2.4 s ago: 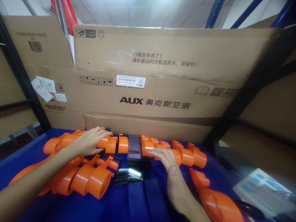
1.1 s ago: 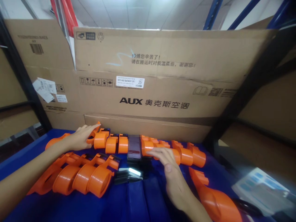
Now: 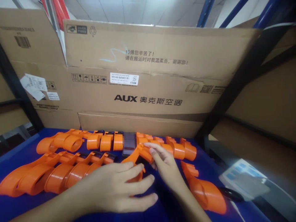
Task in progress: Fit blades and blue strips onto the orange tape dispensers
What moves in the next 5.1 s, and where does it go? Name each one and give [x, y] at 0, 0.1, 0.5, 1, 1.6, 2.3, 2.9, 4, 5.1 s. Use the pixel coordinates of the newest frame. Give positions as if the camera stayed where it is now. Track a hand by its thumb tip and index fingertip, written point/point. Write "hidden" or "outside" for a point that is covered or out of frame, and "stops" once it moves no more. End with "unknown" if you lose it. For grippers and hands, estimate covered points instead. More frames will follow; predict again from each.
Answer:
orange tape dispenser: [135, 163] [137, 161] [131, 174] [119, 179] [124, 184] [126, 182] [124, 182] [132, 185] [122, 183]
metal blade: hidden hidden hidden hidden [130, 171] [143, 147] [144, 147] [133, 149] [128, 147]
left hand: [132, 192]/[165, 205] [134, 201]/[158, 185] [137, 151]/[141, 154] [120, 149]/[119, 154] [123, 152]/[122, 155] [124, 152]/[128, 155] [124, 153]/[129, 154] [128, 158]/[128, 150] [122, 151]/[124, 165]
right hand: [150, 146]/[145, 143] [153, 145]/[148, 141] [147, 147]/[142, 143] [138, 161]/[138, 162] [136, 166]/[136, 168] [146, 148]/[150, 145] [148, 148]/[150, 147] [140, 155]/[133, 152] [148, 159]/[143, 157]

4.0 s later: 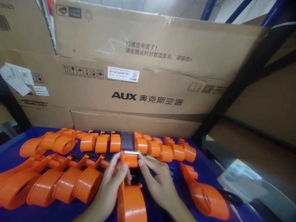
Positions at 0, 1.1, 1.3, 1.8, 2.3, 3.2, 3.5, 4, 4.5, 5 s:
orange tape dispenser: [130, 194] [120, 193] [124, 192] [134, 196] [131, 199] [124, 201] [124, 201] [126, 200] stops
metal blade: [132, 152] [126, 150] [126, 149] [132, 154] [131, 157] [128, 157] [129, 157] [128, 156] stops
black plastic roller: hidden [139, 160] [142, 155] [136, 160] [132, 162] [128, 162] [129, 162] [128, 161] stops
small blue end cap: hidden hidden hidden hidden hidden hidden hidden [150, 163] [139, 164] [137, 164]
left hand: [126, 162]/[125, 153] [119, 155]/[122, 170] [120, 154]/[123, 165] [131, 166]/[130, 156] [131, 170]/[130, 160] [131, 166]/[128, 163] [130, 165]/[128, 162] [130, 164]/[128, 166] [129, 164]/[127, 164] [128, 164]/[126, 161]
right hand: [139, 159]/[132, 156] [147, 162]/[142, 159] [147, 158]/[145, 157] [143, 163]/[140, 159] [142, 163]/[138, 154] [152, 172]/[152, 163] [155, 173]/[154, 169] [148, 160]/[152, 164] [141, 168]/[144, 175] [139, 169]/[142, 176]

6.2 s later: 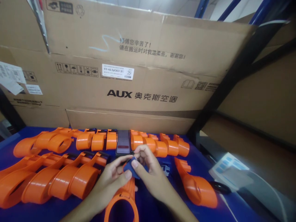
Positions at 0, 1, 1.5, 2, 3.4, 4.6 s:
orange tape dispenser: [123, 199] [121, 196] [119, 193] [127, 188] [117, 157] [135, 164]
small blue end cap: [131, 166] [123, 162] [116, 158] [116, 159] hidden hidden
long blue plastic strip: hidden [146, 179] [135, 160] [145, 157] [130, 164] [139, 142]
left hand: [132, 170]/[135, 155] [124, 159]/[131, 158] [116, 154]/[133, 160] [117, 157]/[123, 149] [117, 159]/[109, 143] [138, 199]/[125, 155]
right hand: [133, 159]/[136, 155] [150, 161]/[148, 159] [139, 154]/[141, 158] [146, 151]/[142, 149] [134, 173]/[132, 152] [148, 153]/[140, 141]

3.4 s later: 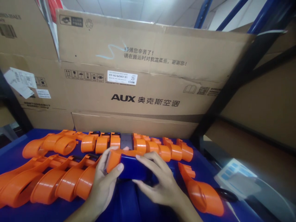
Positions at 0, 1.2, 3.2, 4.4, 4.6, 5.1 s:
orange tape dispenser: [121, 160] [139, 168] hidden hidden hidden hidden
orange tape dispenser: hidden [64, 145] [55, 145] [133, 182] [136, 186] [119, 174]
long blue plastic strip: [134, 168] [143, 145] hidden hidden hidden hidden
left hand: [122, 162]/[113, 146] [141, 204]/[129, 158] [68, 148]/[78, 128] [130, 209]/[145, 190] outside/[153, 194] [121, 147]/[129, 154]
right hand: [137, 176]/[136, 155] [151, 157]/[143, 145] [156, 170]/[136, 165] [149, 150]/[143, 142] [148, 149]/[146, 155] [141, 155]/[141, 162]

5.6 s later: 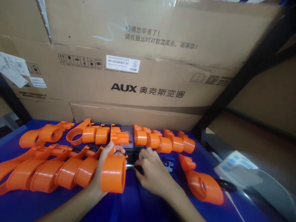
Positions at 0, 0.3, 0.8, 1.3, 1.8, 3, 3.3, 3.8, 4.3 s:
orange tape dispenser: [114, 166] [115, 167] [119, 167] [119, 166] [119, 168] [121, 176] [124, 176] stops
metal blade: [129, 166] [129, 166] [131, 164] [130, 160] [131, 157] [144, 139] [142, 140] [141, 138] [140, 138]
left hand: [114, 142]/[121, 150] [115, 142]/[122, 151] [116, 143]/[125, 153] [117, 142]/[125, 153] [119, 143]/[124, 152] [124, 147]/[128, 158] [125, 148]/[128, 158] [121, 146]/[117, 136] [123, 148]/[120, 140]
right hand: [135, 166]/[136, 168] [136, 165]/[133, 167] [136, 166]/[132, 166] [130, 162]/[129, 165] [136, 153]/[134, 158] [148, 142]/[148, 140] [146, 142]/[146, 140] [150, 143]/[148, 137] [147, 146]/[146, 137]

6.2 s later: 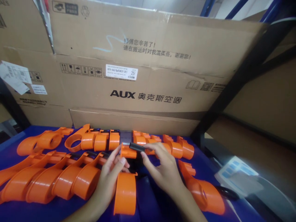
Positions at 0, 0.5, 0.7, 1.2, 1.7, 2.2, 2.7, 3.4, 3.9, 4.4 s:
orange tape dispenser: [126, 186] [132, 192] [131, 193] [123, 195] [127, 197] [127, 195] [126, 195] [126, 196] [123, 199] [126, 204]
metal blade: [126, 144] [132, 151] [131, 153] [126, 151] [128, 152] [127, 151] [126, 150] [126, 151] hidden hidden
black plastic roller: [137, 147] [134, 156] [133, 158] [126, 156] [128, 157] [127, 156] [126, 155] [126, 157] [130, 160] hidden
small blue end cap: hidden hidden hidden hidden [156, 158] [146, 157] [137, 163] [136, 162] [140, 167] [133, 166]
left hand: [124, 155]/[121, 146] [131, 166]/[129, 152] [132, 167]/[131, 158] [129, 162]/[126, 158] [131, 162]/[129, 160] [130, 161]/[129, 159] [128, 159]/[127, 157] [130, 161]/[128, 156] [132, 163]/[128, 149] [137, 168]/[140, 158]
right hand: [145, 153]/[143, 148] [143, 159]/[140, 155] [140, 165]/[137, 154] [160, 167]/[154, 162] [157, 157]/[153, 157] [146, 156]/[147, 155] [140, 162]/[142, 166] [138, 163]/[141, 171] [144, 161]/[140, 153] [135, 163]/[135, 154]

